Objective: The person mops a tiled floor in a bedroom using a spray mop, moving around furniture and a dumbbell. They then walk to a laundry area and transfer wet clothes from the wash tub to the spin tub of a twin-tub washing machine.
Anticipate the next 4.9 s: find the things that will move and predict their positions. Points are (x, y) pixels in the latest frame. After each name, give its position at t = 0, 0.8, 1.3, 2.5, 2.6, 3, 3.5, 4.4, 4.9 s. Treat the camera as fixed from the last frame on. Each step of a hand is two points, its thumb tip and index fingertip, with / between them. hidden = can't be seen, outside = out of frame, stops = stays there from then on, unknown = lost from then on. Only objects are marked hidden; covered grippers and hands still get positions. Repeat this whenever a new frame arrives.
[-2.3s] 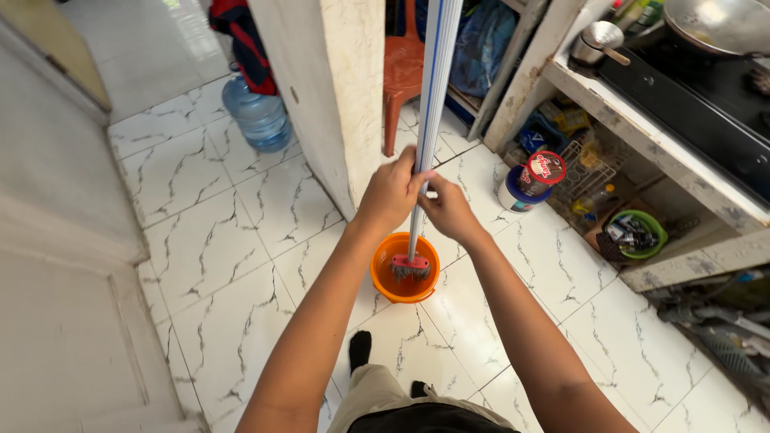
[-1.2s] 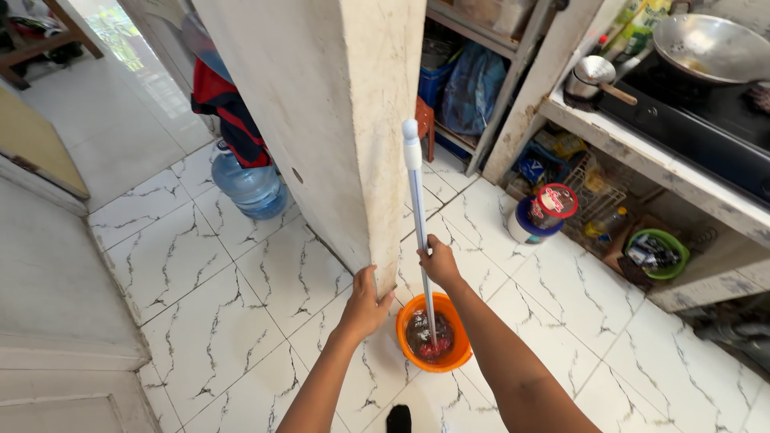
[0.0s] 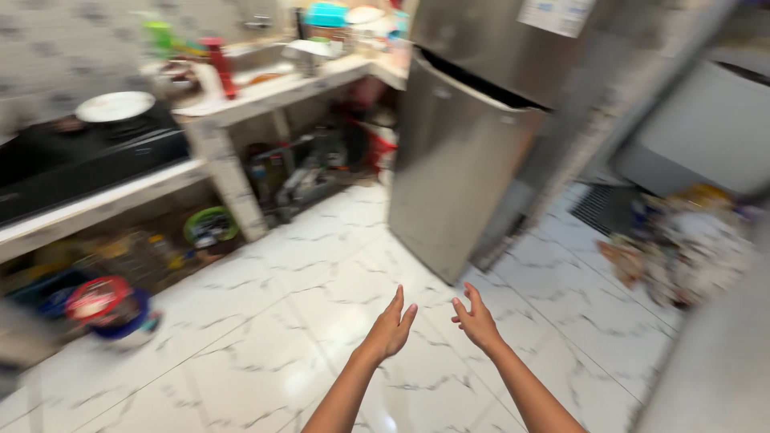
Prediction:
left hand: (415, 304)/(398, 284) (634, 240)/(633, 214) (678, 215)/(683, 193) (720, 111)/(720, 95) (721, 107)/(720, 91) (749, 83)/(747, 67) (764, 71)/(763, 57) (763, 42)/(763, 36) (763, 37)/(769, 39)
right hand: (454, 299)/(466, 282) (673, 263)/(685, 266) (730, 248)/(740, 252) outside/(767, 121) outside/(766, 124) outside outside outside outside

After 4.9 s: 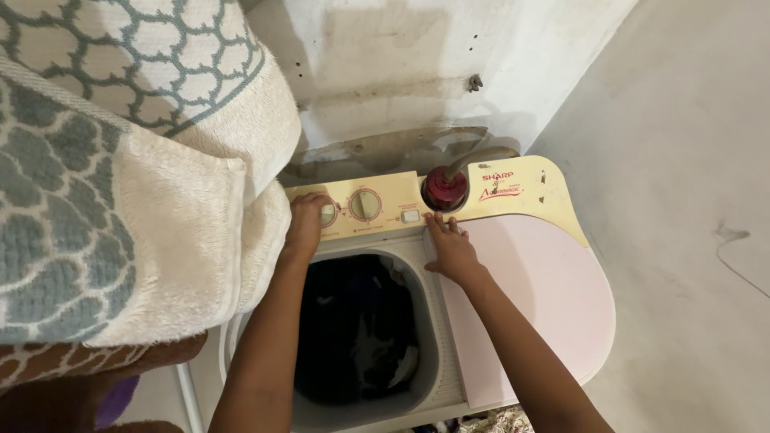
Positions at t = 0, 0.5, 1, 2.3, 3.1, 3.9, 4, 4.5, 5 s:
pink spin tub lid: (529, 303) (529, 303) (521, 300) (583, 212) (554, 144) stops
translucent round inner lid: hidden hidden hidden (525, 297) (533, 207) stops
perforated plastic spin cover disc: hidden hidden hidden hidden (509, 313) (494, 299) (493, 299) (518, 306) (574, 377)
left hand: (318, 211)/(331, 203) (451, 334)/(439, 272) (488, 408)/(510, 360) (525, 262)/(563, 222) (452, 279)/(456, 233) (440, 286)/(443, 243) (435, 290)/(437, 248) (453, 317)/(451, 318) (499, 371)/(478, 340)
right hand: (429, 272)/(428, 215) (457, 287)/(464, 255) (530, 335)/(547, 306) (543, 361)/(545, 350) (530, 212)/(546, 173) (470, 318)/(480, 308) (470, 318)/(479, 306) (528, 285)/(521, 291) (608, 342)/(575, 329)

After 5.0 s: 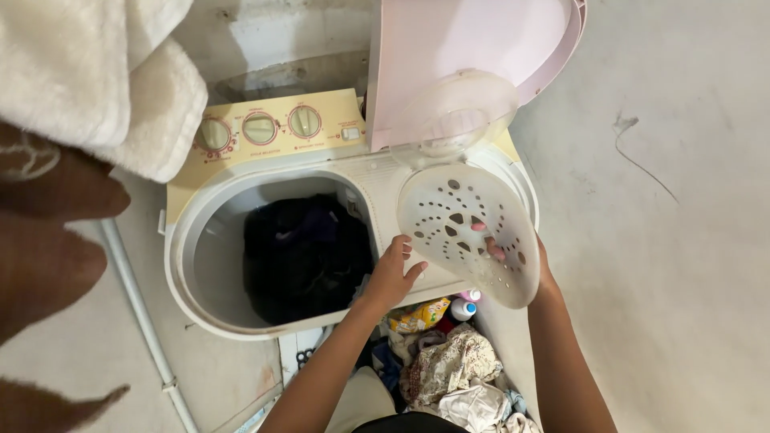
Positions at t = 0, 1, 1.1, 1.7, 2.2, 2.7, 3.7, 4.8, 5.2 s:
perforated plastic spin cover disc: (467, 235) (345, 176) (312, 138) (258, 30) (250, 27) stops
purple and black garment: hidden hidden hidden hidden hidden hidden hidden (317, 212) (460, 119)
left hand: (426, 264)/(409, 241) (312, 215)/(282, 193) (292, 196)/(260, 173) (274, 197)/(256, 174) (276, 203)/(262, 185) (276, 244)/(262, 225) (291, 260)/(281, 243) (313, 208)/(301, 190) (442, 133)/(426, 107)
right hand: (511, 223)/(488, 218) (413, 177)/(404, 176) (390, 146)/(382, 146) (322, 56)/(317, 54) (322, 85)/(325, 76) (316, 227)/(312, 222) (317, 271)/(310, 261) (324, 214)/(319, 189) (481, 112)/(500, 80)

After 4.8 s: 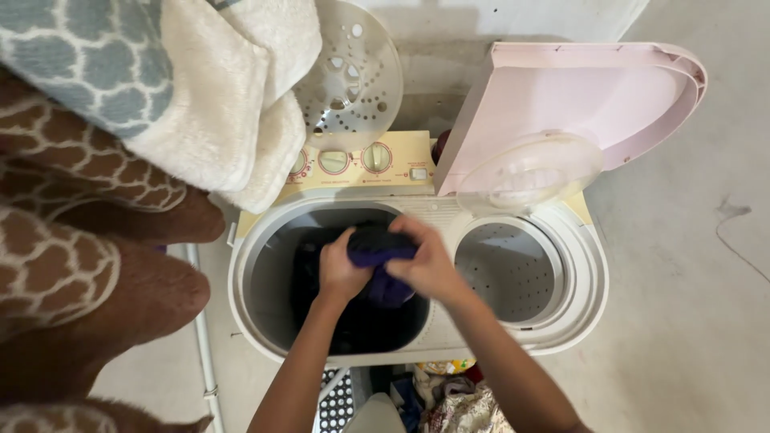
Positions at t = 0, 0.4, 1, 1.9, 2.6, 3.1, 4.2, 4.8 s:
purple and black garment: (383, 259) (543, 192) (444, 268) (384, 279) (457, 272) (441, 273) (511, 275) (485, 285)
left hand: (376, 252)/(368, 232) (530, 205)/(516, 174) (421, 239)/(416, 222) (350, 289)/(343, 258) (465, 251)/(453, 242) (403, 224)/(404, 213) (462, 266)/(460, 249) (420, 239)/(423, 226)
right hand: (392, 266)/(391, 240) (581, 192)/(612, 166) (506, 268)/(516, 255) (389, 294)/(388, 283) (508, 264)/(512, 247) (400, 274)/(405, 247) (557, 282)/(567, 270) (502, 265)/(498, 251)

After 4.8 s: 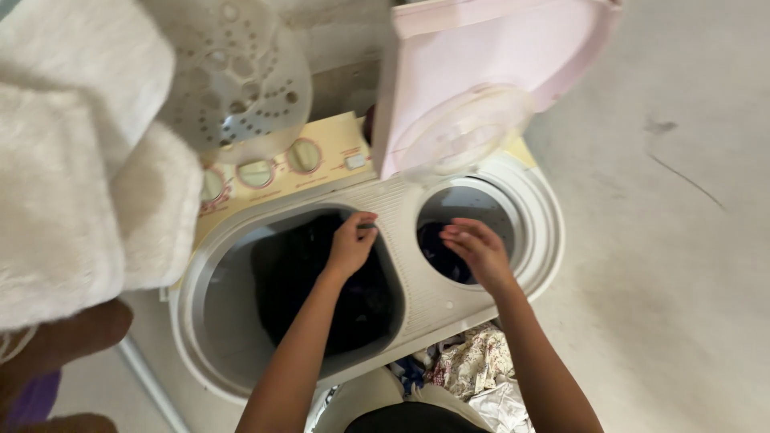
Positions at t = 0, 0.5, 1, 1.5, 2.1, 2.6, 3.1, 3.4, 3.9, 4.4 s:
large black garment: hidden hidden hidden (315, 280) (308, 310) (279, 314) (552, 218) (492, 242) (435, 245) (393, 232)
left hand: (376, 230)/(374, 216) (294, 277)/(279, 264) (274, 287)/(251, 270) (292, 296)/(270, 283) (340, 350)/(322, 297) (341, 297)/(330, 267) (499, 212)/(488, 167) (511, 223)/(513, 182) (392, 215)/(392, 207) (291, 255)/(282, 242)
right hand: (463, 235)/(456, 222) (321, 261)/(317, 247) (331, 300)/(304, 264) (334, 305)/(337, 298) (348, 322)/(350, 312) (346, 281)/(347, 267) (538, 183)/(538, 172) (524, 209)/(526, 203) (442, 217)/(449, 207) (330, 315)/(328, 276)

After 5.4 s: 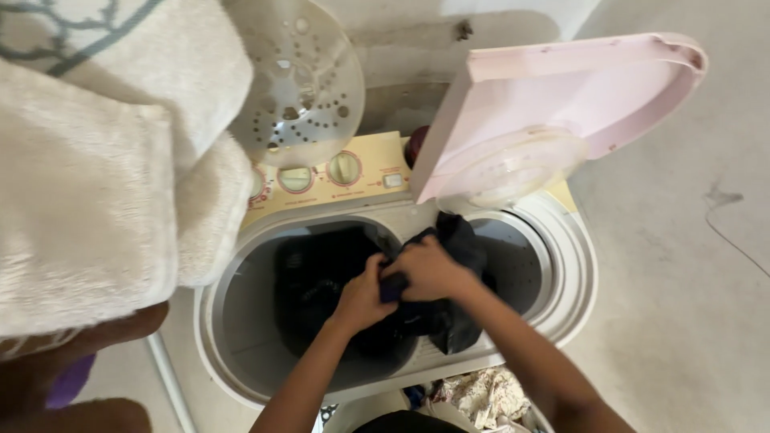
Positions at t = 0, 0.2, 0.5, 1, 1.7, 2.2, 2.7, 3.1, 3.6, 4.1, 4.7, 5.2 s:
dark navy-purple garment: (397, 289) (446, 269) (467, 283) (445, 284) (445, 284) hidden hidden hidden hidden hidden hidden hidden
black garment with grey patch: hidden hidden hidden hidden (359, 325) (405, 261) (485, 266) (471, 279) (471, 279) (471, 279) (471, 279) hidden
left hand: (394, 304)/(384, 256) (439, 281)/(448, 232) (490, 265)/(498, 234) (368, 260)/(366, 240) (345, 330)/(341, 298) (378, 288)/(367, 252) (479, 260)/(487, 234) (407, 264)/(411, 247) (343, 309)/(337, 291) (314, 324)/(305, 309) (298, 292)/(288, 274) (296, 300)/(284, 279)
right hand: (406, 295)/(389, 282) (471, 278)/(450, 247) (506, 263)/(499, 248) (373, 273)/(374, 262) (379, 329)/(384, 318) (435, 277)/(425, 260) (546, 275)/(551, 259) (484, 266)/(492, 244) (384, 266)/(380, 255) (353, 292)/(345, 263) (325, 297)/(303, 274) (335, 309)/(314, 293)

